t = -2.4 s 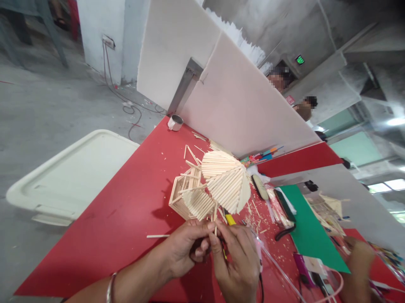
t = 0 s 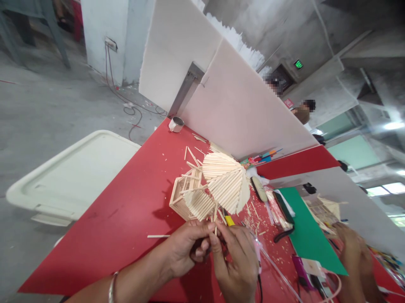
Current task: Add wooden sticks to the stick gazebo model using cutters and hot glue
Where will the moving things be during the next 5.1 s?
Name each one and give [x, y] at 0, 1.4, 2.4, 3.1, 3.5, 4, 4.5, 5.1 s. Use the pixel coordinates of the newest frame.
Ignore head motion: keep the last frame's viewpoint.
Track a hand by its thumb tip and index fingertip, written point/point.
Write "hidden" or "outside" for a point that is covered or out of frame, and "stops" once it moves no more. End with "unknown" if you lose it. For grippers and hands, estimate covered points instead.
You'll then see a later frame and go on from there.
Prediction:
left hand: [216, 224]/[210, 237] [215, 224]/[208, 239] [216, 224]/[210, 237] [216, 224]/[211, 237] [216, 224]/[209, 238] [217, 224]/[210, 238] [216, 225]/[208, 236] [212, 219]/[209, 227]
right hand: [215, 235]/[215, 224] [215, 236]/[216, 224] [215, 235]/[215, 224] [215, 236]/[215, 224] [215, 235]/[215, 224] [215, 236]/[215, 225] [215, 235]/[216, 222] [217, 236]/[227, 216]

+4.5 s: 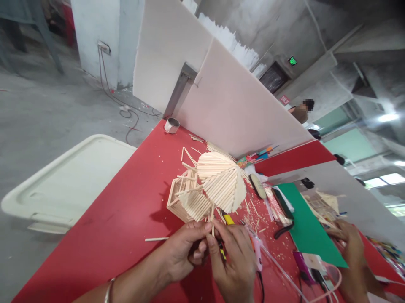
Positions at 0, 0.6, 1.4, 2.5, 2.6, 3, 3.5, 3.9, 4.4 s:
short wooden stick: [213, 221] [206, 217] [216, 228] [214, 232] [214, 232] [214, 232] hidden hidden hidden
long wooden stick: [159, 239] [159, 239] [197, 235] [195, 256] [199, 271] [231, 255] [218, 238] [219, 235] [217, 232]
left hand: [213, 225]/[206, 237] [210, 219]/[207, 227] [197, 247]/[188, 256] [212, 275]/[204, 260] [225, 285]/[216, 280] [239, 275]/[235, 266] [206, 222]/[218, 231] [211, 219]/[223, 229] [208, 216]/[221, 224]
right hand: [212, 236]/[213, 222] [214, 237]/[224, 216] [229, 254]/[223, 251] outside/[218, 297] outside outside/[249, 302] [236, 273]/[249, 268] [230, 264]/[242, 258] [228, 259]/[238, 254]

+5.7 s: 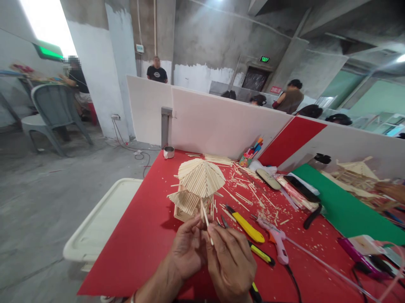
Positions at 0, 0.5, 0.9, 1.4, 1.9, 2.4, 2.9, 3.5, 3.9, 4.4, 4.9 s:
left hand: [203, 218]/[209, 219] [204, 230]/[211, 230] [205, 230]/[211, 230] [207, 230]/[210, 228] [208, 230]/[212, 231] [209, 230]/[215, 233] [208, 229]/[215, 233] [208, 228]/[212, 232] [207, 226]/[211, 231] [207, 225]/[210, 230] [205, 224]/[208, 229]

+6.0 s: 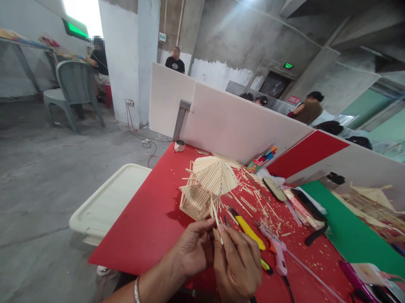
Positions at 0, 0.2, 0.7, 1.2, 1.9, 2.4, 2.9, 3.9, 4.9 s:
long wooden stick: [218, 225] [218, 225] [217, 225] [219, 228] [233, 241] [229, 235] [241, 244] [249, 250] [253, 260]
yellow and black cutters: [262, 263] [262, 263] [262, 263] [262, 263] [243, 245] [267, 290] [262, 287] [251, 281] [252, 291]
left hand: [216, 223]/[217, 227] [214, 223]/[218, 225] [216, 224]/[220, 228] [221, 229]/[226, 231] [240, 248]/[230, 248] [236, 239]/[226, 241] [247, 250]/[234, 253] [252, 259]/[234, 270] [250, 274]/[241, 274]
right hand: [221, 235]/[219, 227] [221, 235]/[219, 227] [219, 235]/[219, 228] [221, 239]/[221, 231] [237, 262]/[253, 238] [256, 283]/[249, 262] unknown

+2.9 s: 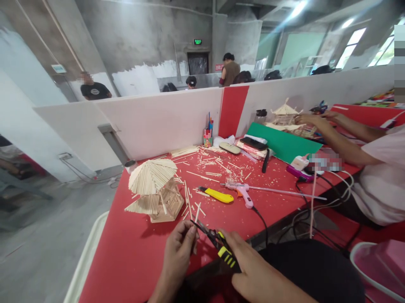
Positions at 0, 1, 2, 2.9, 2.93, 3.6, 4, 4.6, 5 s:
long wooden stick: [196, 222] [202, 223] [206, 228] hidden hidden [192, 225] [186, 225] [183, 224] [181, 216]
yellow and black cutters: [228, 239] [219, 242] [223, 248] [222, 248] [222, 248] [214, 216] [208, 213] stops
left hand: [198, 225]/[196, 233] [202, 229]/[199, 247] [204, 241]/[202, 246] [196, 211]/[198, 216] [198, 212]/[200, 220] [197, 219]/[194, 220] [190, 223]/[191, 222] [182, 222]/[189, 224] [171, 222]/[178, 225]

